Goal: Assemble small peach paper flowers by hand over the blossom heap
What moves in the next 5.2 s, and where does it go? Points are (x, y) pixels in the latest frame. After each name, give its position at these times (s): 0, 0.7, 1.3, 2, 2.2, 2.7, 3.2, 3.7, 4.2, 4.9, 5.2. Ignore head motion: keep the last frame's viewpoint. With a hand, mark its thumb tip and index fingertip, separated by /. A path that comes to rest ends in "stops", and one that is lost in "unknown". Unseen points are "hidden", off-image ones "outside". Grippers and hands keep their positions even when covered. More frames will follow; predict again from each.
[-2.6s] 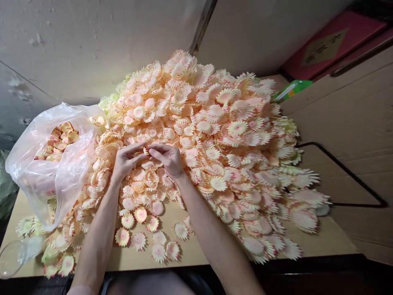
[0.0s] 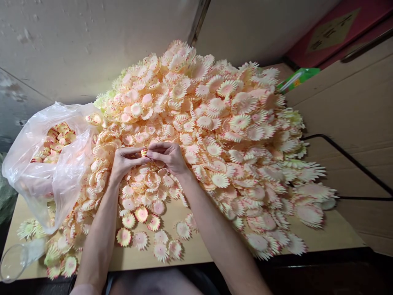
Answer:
right hand: (148, 157)/(149, 150) (148, 156)/(150, 151) (147, 159)/(151, 155) (147, 157)/(149, 156) (149, 156)/(148, 157) (149, 158)/(148, 160) stops

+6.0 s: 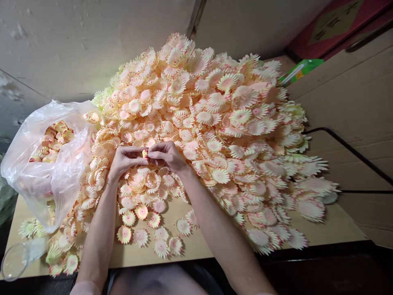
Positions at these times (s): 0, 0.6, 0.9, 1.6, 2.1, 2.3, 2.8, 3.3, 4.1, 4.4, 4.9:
left hand: (148, 165)/(147, 149) (147, 164)/(147, 150) (148, 165)/(148, 150) (148, 165)/(148, 149) (147, 162)/(147, 148) (146, 156)/(148, 148) (144, 153)/(147, 145) (141, 149)/(141, 145) (145, 154)/(139, 151) (142, 148)/(139, 151) (141, 148)/(139, 149)
right hand: (149, 156)/(148, 158) (149, 155)/(148, 158) (149, 156)/(148, 158) (148, 157)/(148, 158) (148, 154)/(148, 156) (149, 153)/(150, 154) (150, 152)/(150, 154) (146, 153)/(147, 154) (146, 154)/(147, 155) (147, 152)/(148, 155) (155, 152)/(156, 154)

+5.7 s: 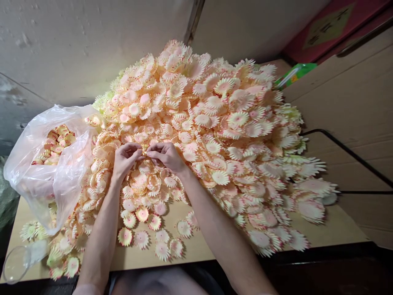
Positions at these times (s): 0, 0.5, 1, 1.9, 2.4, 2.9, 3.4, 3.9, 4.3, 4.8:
small stack of peach paper petals: (144, 152) (143, 152) (138, 153) (145, 149) (143, 148) (134, 149) (129, 149) (145, 146) stops
peach paper flower layer: hidden hidden hidden hidden hidden (144, 151) (153, 142) hidden hidden hidden
left hand: (143, 152)/(140, 150) (146, 156)/(138, 152) (139, 151)/(126, 147) (144, 152)/(141, 147) (145, 151)/(142, 143) (138, 144)/(133, 143) (130, 148)/(125, 145) (145, 153)/(143, 149) (143, 150)/(142, 151) (145, 152)/(144, 155)
right hand: (147, 154)/(149, 156) (141, 159)/(148, 159) (142, 155)/(147, 159) (146, 154)/(149, 157) (142, 152)/(148, 157) (142, 154)/(155, 158) (158, 138)/(158, 147) (146, 152)/(147, 154) stops

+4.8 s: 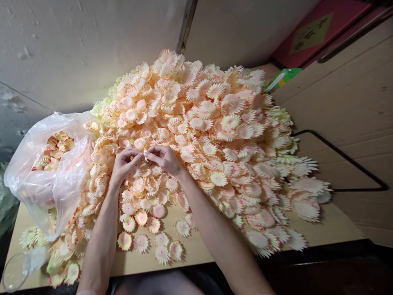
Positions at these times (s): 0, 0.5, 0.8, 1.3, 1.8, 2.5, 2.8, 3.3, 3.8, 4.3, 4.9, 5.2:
small stack of peach paper petals: (144, 153) (131, 151) (131, 152) (129, 157) (140, 153) (142, 152) (142, 151) (134, 149) (139, 152) (130, 148) (139, 153) (139, 150)
peach paper flower layer: hidden (142, 152) (147, 150) (153, 148) hidden hidden hidden hidden hidden hidden hidden hidden
left hand: (143, 156)/(143, 158) (133, 148)/(133, 153) (133, 148)/(133, 152) (134, 151)/(132, 147) (144, 158)/(138, 149) (142, 156)/(138, 150) (142, 156)/(137, 150) (138, 151)/(132, 142) (141, 155)/(137, 151) (128, 147)/(129, 143) (141, 154)/(136, 149) (140, 154)/(137, 149)
right hand: (144, 156)/(146, 159) (147, 153)/(148, 156) (152, 151)/(154, 155) (157, 147)/(158, 151) (143, 162)/(144, 157) (144, 159)/(151, 152) (144, 157)/(148, 151) (146, 157)/(150, 145) (144, 160)/(146, 147) (145, 156)/(150, 148) (145, 158)/(152, 144) (143, 158)/(148, 142)

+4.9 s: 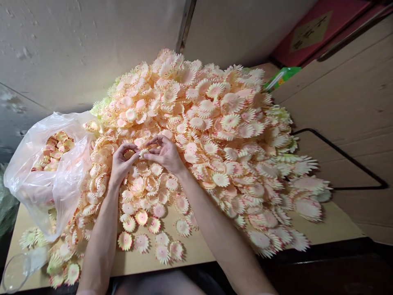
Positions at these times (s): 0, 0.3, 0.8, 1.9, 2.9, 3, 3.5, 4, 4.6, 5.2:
small stack of peach paper petals: (139, 152) (139, 150) (141, 151) (142, 152) (131, 149) (132, 150) stops
left hand: (141, 154)/(136, 149) (140, 154)/(137, 149) (143, 156)/(138, 151) (144, 159)/(141, 151) (128, 146)/(126, 144) (128, 146)/(128, 145) (142, 157)/(131, 154) (143, 155)/(132, 156) (143, 157)/(133, 156) (145, 159)/(132, 157)
right hand: (144, 158)/(152, 144) (142, 158)/(148, 142) (143, 156)/(146, 144) (144, 154)/(149, 148) (148, 145)/(148, 146) (148, 145)/(149, 149) (143, 154)/(143, 152) (145, 154)/(149, 148) (145, 151)/(146, 149) (146, 148)/(148, 151)

